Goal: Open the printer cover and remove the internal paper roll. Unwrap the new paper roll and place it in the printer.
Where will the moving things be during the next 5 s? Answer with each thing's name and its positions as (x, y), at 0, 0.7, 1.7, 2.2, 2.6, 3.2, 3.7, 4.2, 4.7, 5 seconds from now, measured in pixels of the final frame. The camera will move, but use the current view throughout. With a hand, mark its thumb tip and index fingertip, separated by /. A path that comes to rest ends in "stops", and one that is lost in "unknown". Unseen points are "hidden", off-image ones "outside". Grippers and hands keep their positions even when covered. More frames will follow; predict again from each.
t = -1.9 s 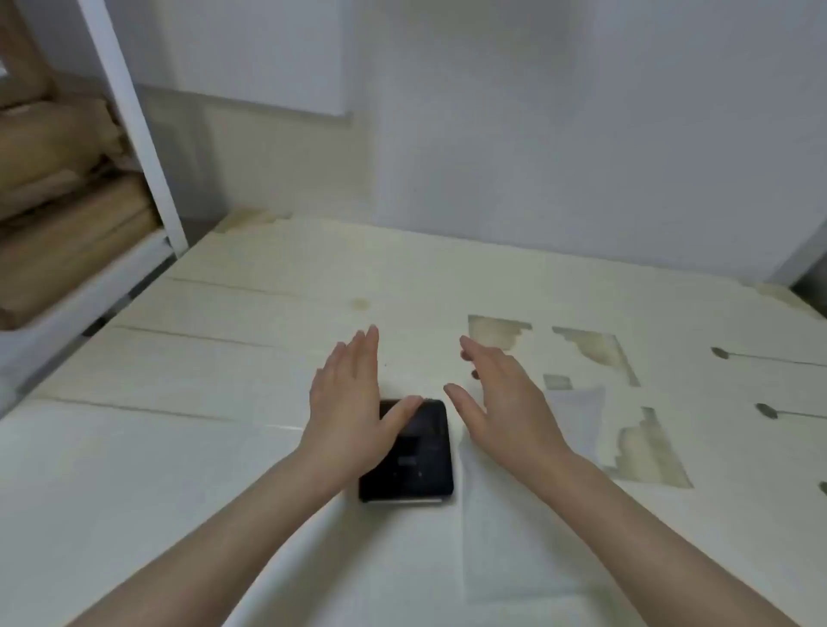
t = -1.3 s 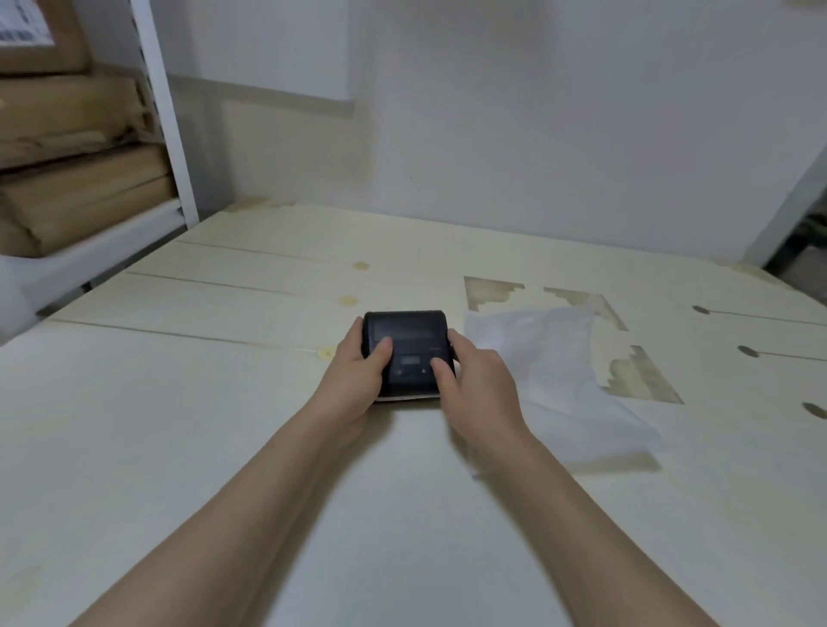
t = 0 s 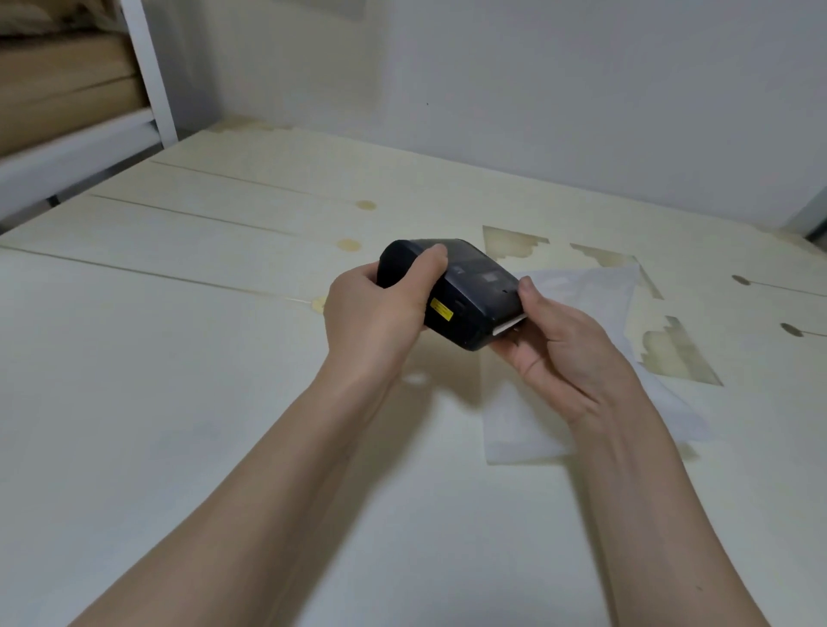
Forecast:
black portable printer: (459, 292) (459, 293) (456, 288) (412, 291) (406, 298) (413, 310) (398, 308) stops
small white paper sheet: hidden hidden hidden (427, 330) (401, 355) (403, 393) (770, 367) outside outside outside
translucent white wrapper bag: (581, 349) (581, 349) (581, 349) (581, 349) (581, 349) (581, 349) (581, 349) (581, 343) (583, 345) (604, 333)
left hand: (443, 250)/(443, 278) (443, 254)/(443, 278) (468, 306)/(403, 240) (344, 196)/(383, 273) (342, 247)/(340, 307) (355, 261)/(368, 299) (524, 322)/(518, 280) (645, 421)/(646, 397) (742, 414)/(727, 405) (642, 377)/(626, 379)
right hand: (511, 283)/(477, 289) (516, 280)/(490, 292) (507, 303)/(486, 284) (466, 339)/(471, 296) (432, 370)/(441, 296) (429, 376)/(416, 365) (733, 350)/(728, 324) (742, 434)/(727, 399) (715, 408)/(702, 403) (729, 401)/(715, 401)

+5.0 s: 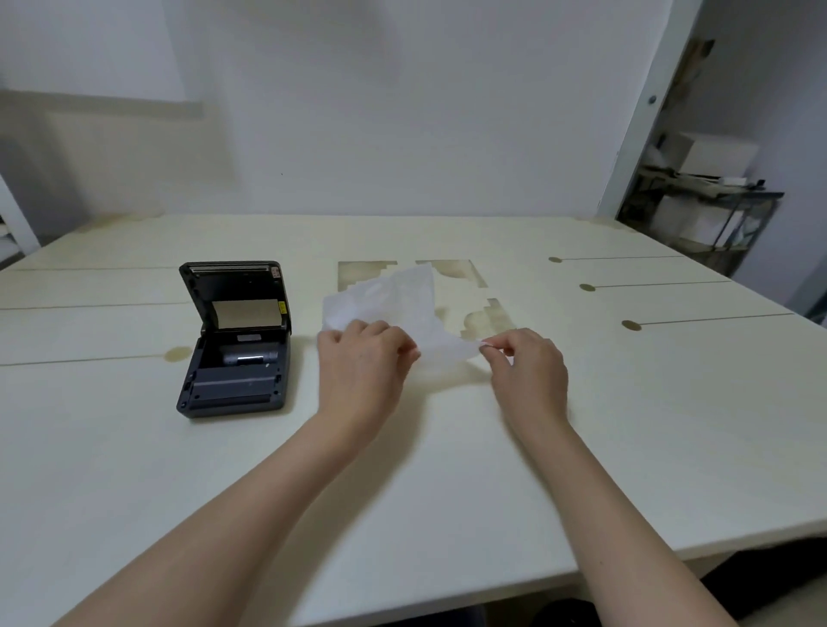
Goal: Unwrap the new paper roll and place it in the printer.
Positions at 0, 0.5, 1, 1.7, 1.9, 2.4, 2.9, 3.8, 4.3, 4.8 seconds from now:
translucent white wrapper bag: (394, 317) (395, 330) (398, 350) (403, 301) (390, 301) (386, 296) (387, 296) (385, 293) (359, 284) (359, 284)
white paper roll: hidden hidden hidden (419, 343) (414, 341) (409, 337) (412, 352) (408, 357) (409, 320) (381, 320)
left hand: (413, 340)/(410, 345) (353, 347)/(348, 351) (356, 296)/(334, 294) (397, 329)/(340, 259) (370, 343)/(380, 302) (409, 361)/(396, 316) (387, 331)/(391, 355) (380, 291)/(400, 346) (395, 311)/(384, 280) (373, 335)/(373, 305)
right hand: (492, 343)/(488, 347) (512, 348)/(496, 327) (410, 284)/(438, 300) (434, 268)/(455, 265) (432, 300)/(430, 286) (409, 345)/(412, 316) (438, 322)/(429, 316) (406, 364)/(386, 345) (423, 294)/(421, 312) (389, 325)/(390, 305)

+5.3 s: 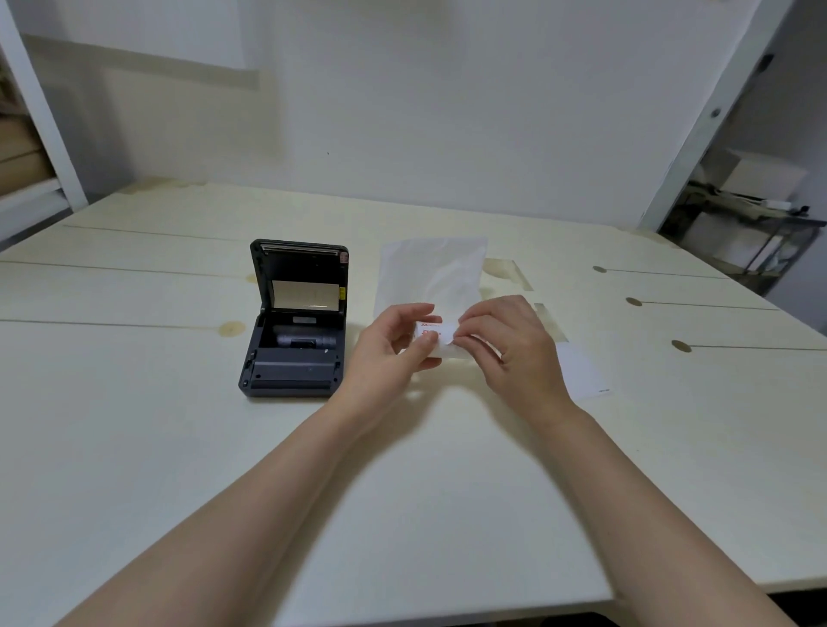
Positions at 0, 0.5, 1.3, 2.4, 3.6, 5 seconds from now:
white paper roll: (446, 339) (423, 318) (419, 317) (395, 301) (301, 326) (296, 337)
small white sealing sticker: (451, 332) (460, 314) hidden hidden (448, 330) (448, 330)
left hand: (431, 334)/(436, 310) (404, 320)/(398, 288) (403, 320)/(397, 284) (389, 306)/(386, 280) (292, 327)/(274, 292) (281, 330)/(277, 302)
right hand: (463, 329)/(461, 335) (473, 307)/(469, 310) (472, 296)/(460, 280) (405, 306)/(413, 320) (321, 311)/(328, 296) (316, 322)/(316, 299)

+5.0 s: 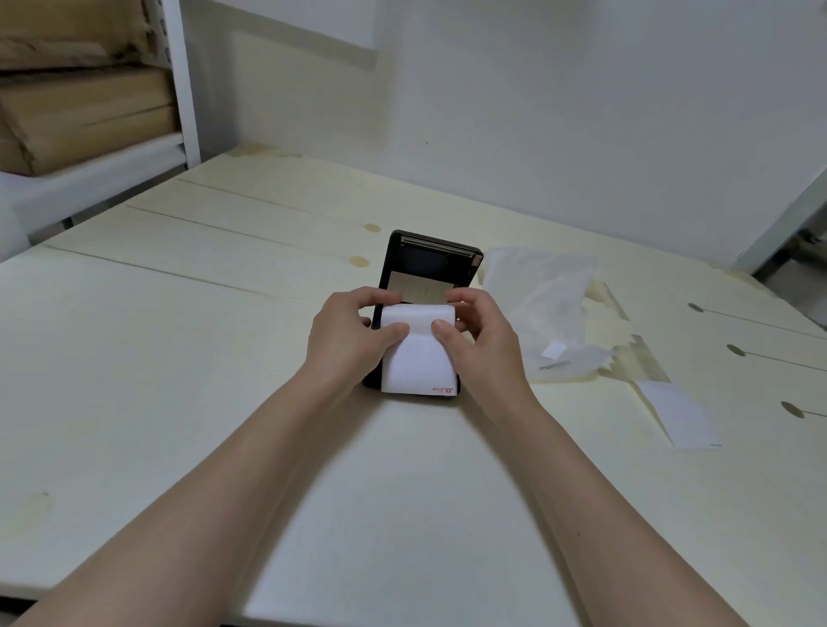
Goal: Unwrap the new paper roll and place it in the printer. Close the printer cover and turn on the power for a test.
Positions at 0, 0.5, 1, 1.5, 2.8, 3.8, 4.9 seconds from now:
black portable printer: (426, 304) (426, 304) (426, 304) (435, 330) (433, 341) stops
left hand: (405, 324)/(402, 295) (402, 318)/(404, 303) (406, 305)/(408, 295) (430, 374)/(430, 322) (410, 378)/(433, 307) (414, 342)/(429, 307) (413, 340)/(416, 295)
right hand: (440, 323)/(443, 299) (434, 323)/(427, 308) (427, 370)/(429, 335) (447, 378)/(434, 366) (464, 381)/(449, 329) (453, 372)/(454, 378) (466, 331)/(457, 327)

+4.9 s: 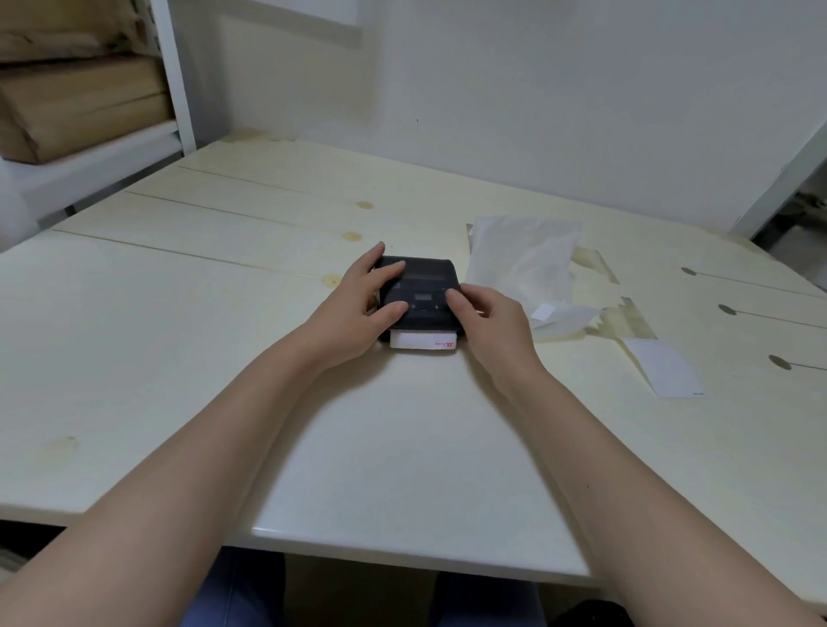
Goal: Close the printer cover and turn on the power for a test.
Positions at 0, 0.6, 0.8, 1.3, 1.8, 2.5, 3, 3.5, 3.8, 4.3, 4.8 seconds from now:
left hand: (400, 301)/(403, 260) (402, 285)/(379, 248) (395, 258)/(396, 253) (390, 246)/(398, 264) (406, 259)/(397, 253) (383, 293)/(380, 251) (380, 355)/(394, 258) (381, 347)/(397, 261) (383, 352)/(397, 266) (399, 302)/(396, 255) (396, 294)/(399, 250)
right hand: (451, 291)/(443, 290) (455, 296)/(440, 289) (457, 288)/(442, 282) (444, 275)/(435, 294) (453, 285)/(437, 291) (454, 315)/(438, 278) (443, 351)/(427, 259) (437, 351)/(429, 258) (440, 352)/(435, 267) (459, 315)/(472, 304) (456, 343)/(457, 314)

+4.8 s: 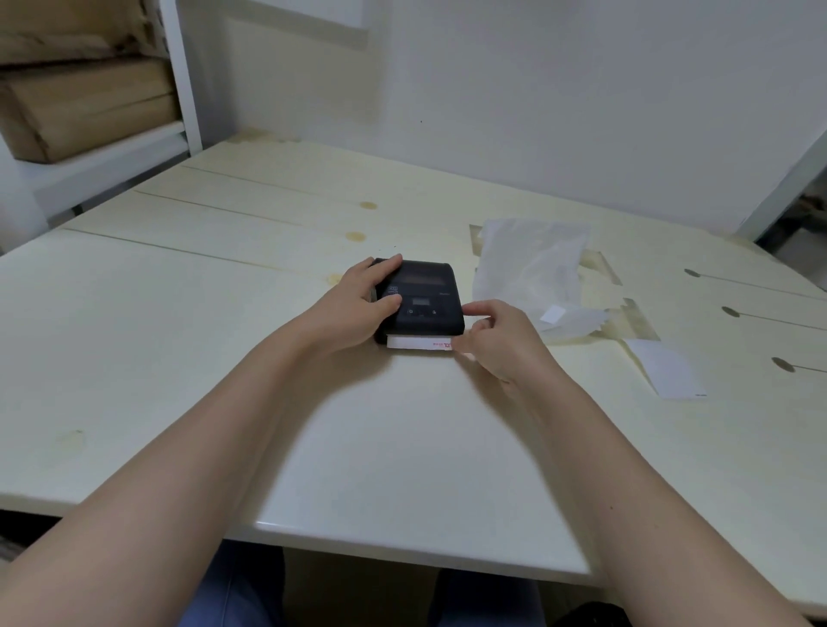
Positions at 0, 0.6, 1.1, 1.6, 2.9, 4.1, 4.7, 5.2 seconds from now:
black portable printer: (419, 300) (432, 285) (442, 282) (445, 283) (443, 280) (445, 274) stops
left hand: (399, 293)/(402, 250) (413, 293)/(413, 238) (426, 305)/(403, 230) (423, 306)/(405, 227) (421, 303)/(406, 224) (416, 280)/(406, 220) stops
right hand: (458, 343)/(459, 313) (466, 279)/(469, 276) (478, 275)/(479, 256) (481, 277)/(481, 253) (479, 275)/(479, 253) (456, 307)/(477, 248) stops

